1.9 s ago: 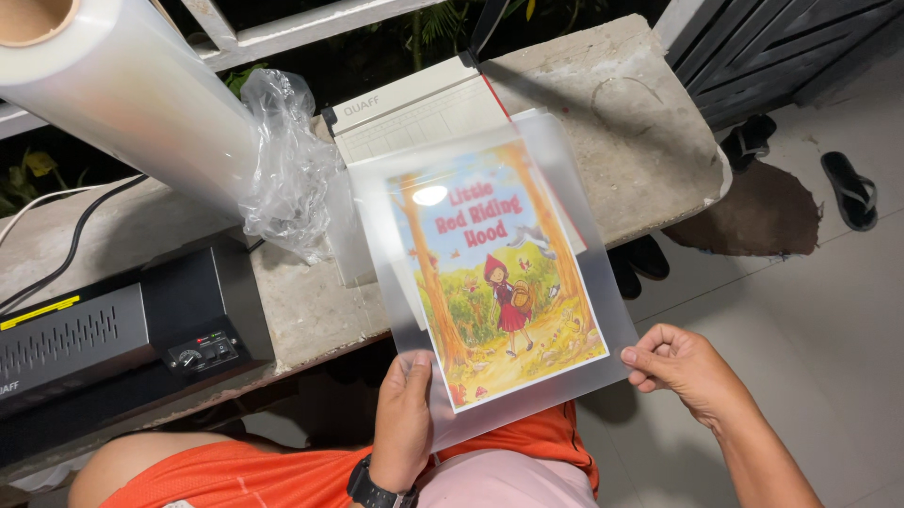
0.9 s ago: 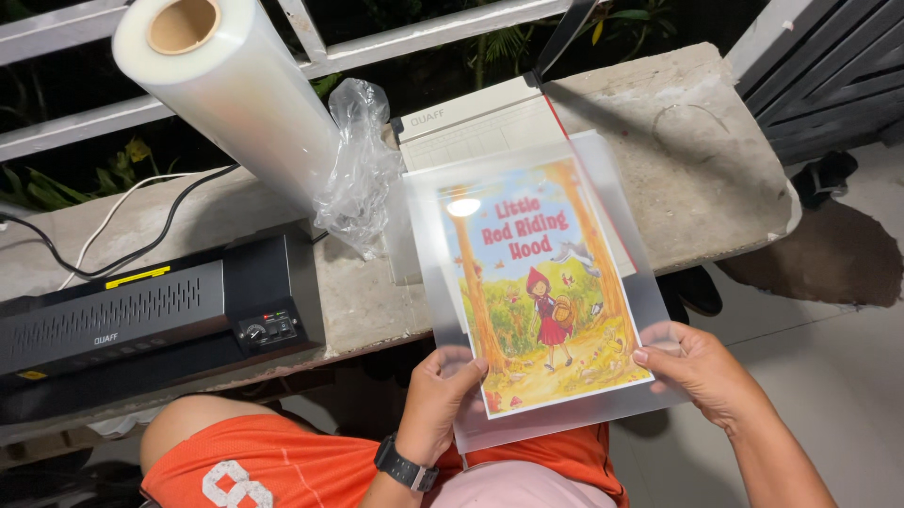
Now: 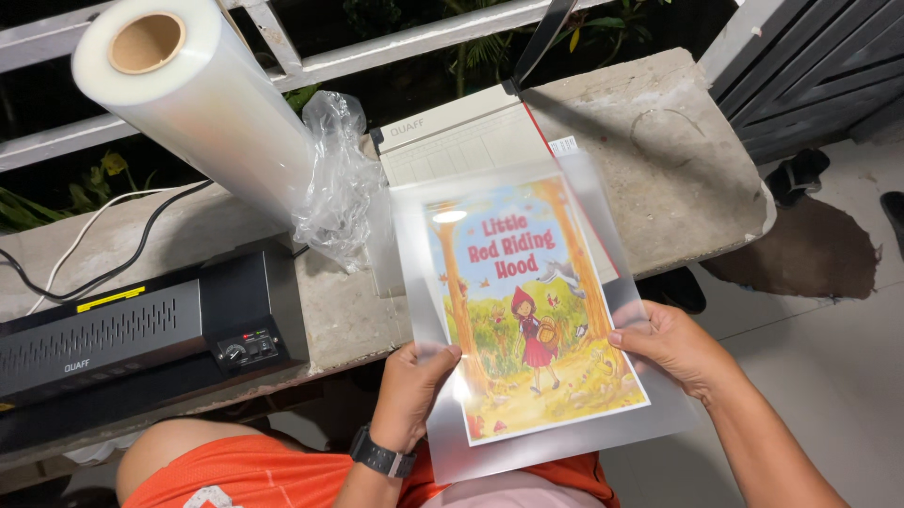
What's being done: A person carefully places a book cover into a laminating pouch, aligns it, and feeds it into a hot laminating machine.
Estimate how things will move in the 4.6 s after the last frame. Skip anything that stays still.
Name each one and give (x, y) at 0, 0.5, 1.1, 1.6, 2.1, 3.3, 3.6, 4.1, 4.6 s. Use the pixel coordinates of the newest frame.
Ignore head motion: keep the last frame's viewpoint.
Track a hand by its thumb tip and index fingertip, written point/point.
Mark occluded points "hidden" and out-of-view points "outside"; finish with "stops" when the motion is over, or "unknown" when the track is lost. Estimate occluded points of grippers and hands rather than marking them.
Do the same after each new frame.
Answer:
Little Red Riding Hood cover in clear laminating pouch: (530, 299) (532, 317) (532, 312) (528, 307) (522, 298) (522, 298) (522, 300) (525, 307) (473, 331)
left hand: (459, 350)/(450, 360) (465, 366)/(465, 363) (469, 366)/(462, 374) (461, 362)/(441, 350) (448, 255)/(451, 223) (442, 259)/(422, 229) (440, 254)/(384, 230) (434, 258)/(409, 269) (343, 312)/(342, 298)
right hand: (610, 337)/(614, 333) (515, 314)/(509, 259) (444, 268)/(431, 226) (445, 263)/(434, 217) (458, 250)/(440, 215) (606, 268)/(611, 231) (610, 290)/(628, 247) (612, 296)/(611, 274) (584, 310)/(574, 296)

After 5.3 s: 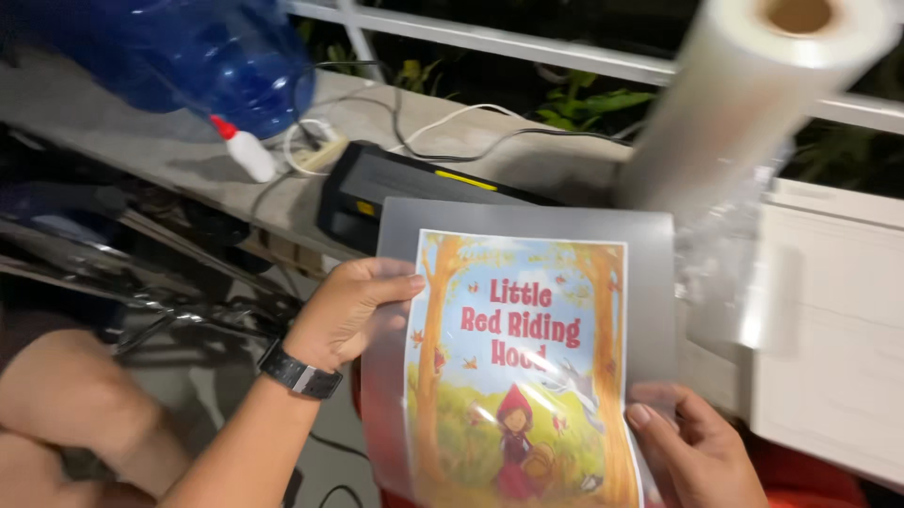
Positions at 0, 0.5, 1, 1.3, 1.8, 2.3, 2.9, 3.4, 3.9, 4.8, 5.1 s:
Little Red Riding Hood cover in clear laminating pouch: (516, 381) (415, 349) (364, 357) (381, 359) (381, 348) (380, 338) (384, 341) stops
left hand: (422, 283)/(418, 275) (356, 266)/(354, 261) (315, 272)/(315, 267) (341, 275)/(341, 270) (348, 266)/(347, 259) (348, 249)/(336, 229) (352, 255)/(369, 231) (356, 255)/(371, 225) (357, 257)/(371, 220) stops

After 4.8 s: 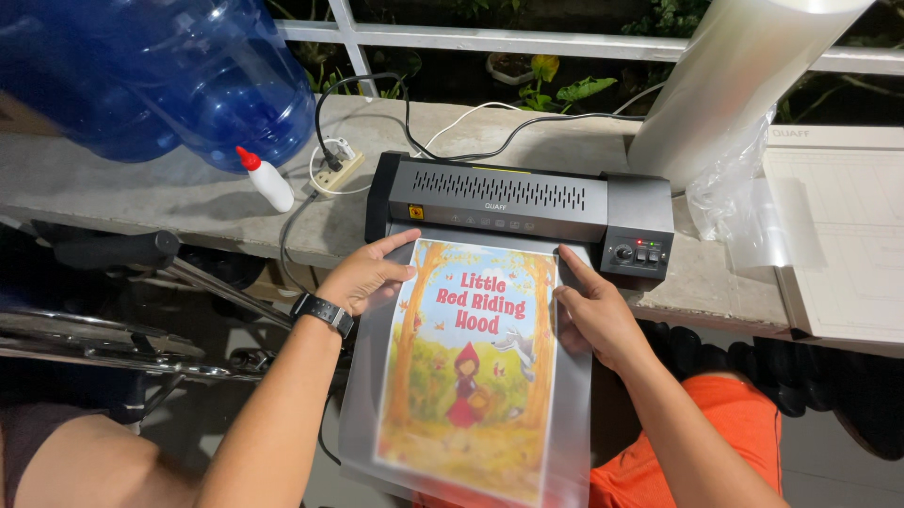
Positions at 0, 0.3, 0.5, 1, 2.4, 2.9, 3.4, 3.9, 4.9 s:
left hand: (416, 274)/(415, 233) (416, 275)/(414, 234) (415, 276)/(413, 234) (417, 274)/(418, 235) (406, 269)/(378, 257) (396, 273)/(383, 252) stops
right hand: (561, 290)/(562, 249) (560, 292)/(562, 251) (561, 291)/(561, 250) (560, 289)/(560, 248) (556, 290)/(562, 248) (559, 294)/(565, 253) (550, 301)/(577, 250) (554, 311)/(590, 273) (561, 311)/(597, 277)

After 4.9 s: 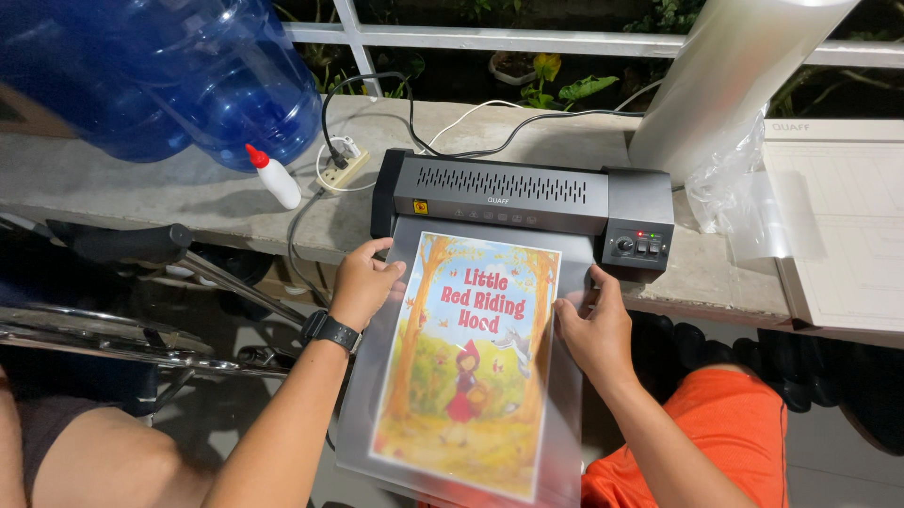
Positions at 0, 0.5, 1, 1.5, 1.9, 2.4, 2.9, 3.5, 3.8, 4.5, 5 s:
Little Red Riding Hood cover in clear laminating pouch: (470, 353) (468, 353) (471, 359) (474, 356) (476, 350) (476, 345) (477, 343) (477, 340) stops
left hand: (400, 263)/(388, 243) (399, 264)/(387, 244) (399, 272)/(408, 239) (402, 270)/(409, 235) (401, 271)/(409, 232) (401, 268)/(410, 228) (402, 267)/(410, 228) (404, 260)/(403, 227) (404, 261)/(399, 228) (397, 276)/(401, 286) (398, 302)/(398, 305)
right hand: (562, 303)/(597, 269) (559, 307)/(570, 250) (567, 304)/(571, 257) (569, 301)/(572, 255) (570, 295)/(568, 249) (571, 296)/(570, 245) (574, 294)/(569, 246) (574, 288)/(572, 250) (571, 296)/(573, 258) (563, 315)/(572, 305) (558, 332)/(562, 331)

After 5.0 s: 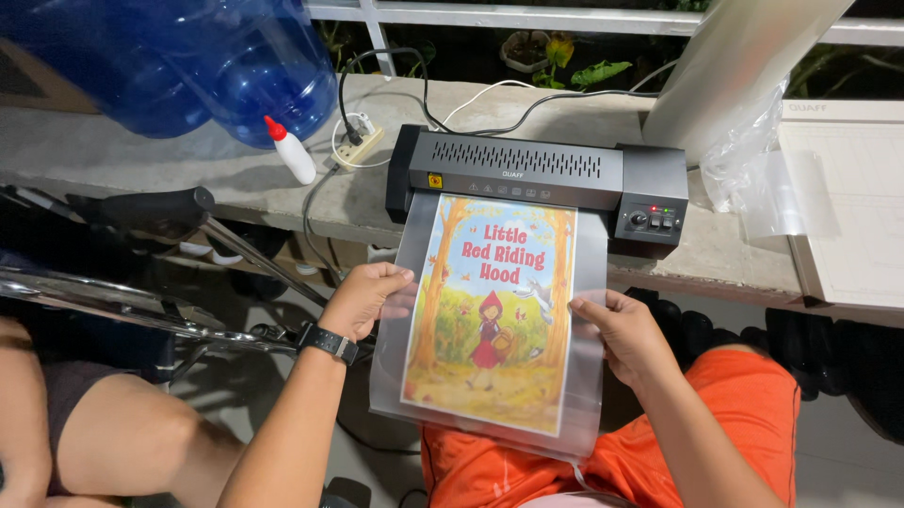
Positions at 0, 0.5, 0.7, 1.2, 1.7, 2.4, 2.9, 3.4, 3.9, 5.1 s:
left hand: (413, 273)/(412, 277) (413, 302)/(412, 304) (411, 322)/(410, 325) (410, 329)/(409, 332) (398, 428)/(403, 408) (489, 403)/(504, 419) (490, 406)/(507, 422) (494, 405)/(515, 422) (496, 402)/(511, 432) (500, 403)/(519, 413)
right hand: (571, 303)/(575, 303) (558, 322)/(565, 327) (565, 341)/(568, 343) (566, 370)/(560, 371) (568, 352)/(563, 359) (568, 260)/(522, 259) (672, 320)/(640, 326) (497, 332)/(471, 283) (431, 318)/(402, 293) (557, 311)/(550, 289)

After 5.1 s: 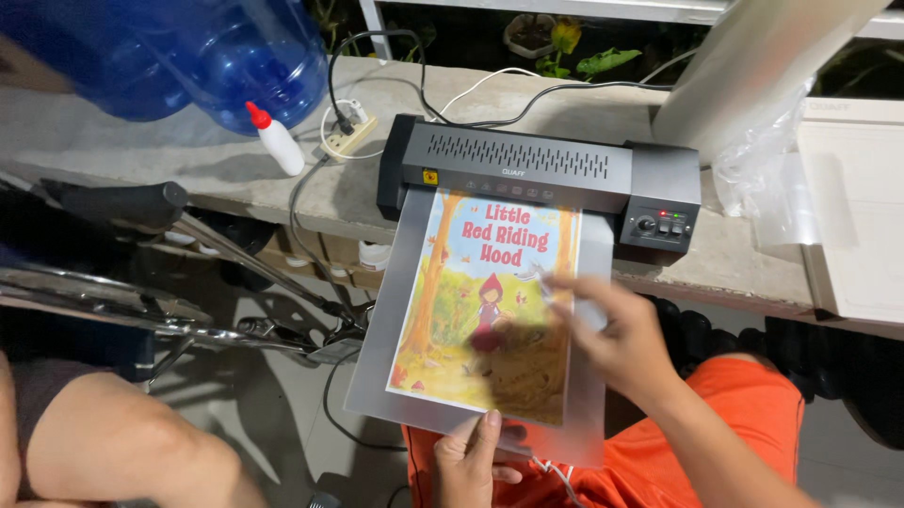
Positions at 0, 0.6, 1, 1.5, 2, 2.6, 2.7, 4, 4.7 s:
Little Red Riding Hood cover in clear laminating pouch: (490, 296) (490, 293) (492, 294) (493, 291) (491, 289) (494, 287) (491, 286) (502, 286) (504, 276)
left hand: (494, 415)/(513, 424) (445, 462)/(422, 481) (390, 267)/(387, 258) (404, 288)/(423, 278) (399, 323)/(409, 319) (488, 442)/(488, 434) (489, 394)/(497, 398) (504, 398)/(518, 401) (503, 390)/(517, 392)
right hand: (557, 324)/(551, 300) (557, 378)/(550, 379) (560, 377)/(556, 383) (567, 371)/(557, 383) (577, 276)/(571, 276) (572, 323)/(558, 330) (574, 332)/(579, 355) (514, 324)/(499, 327) (638, 285)/(568, 281)

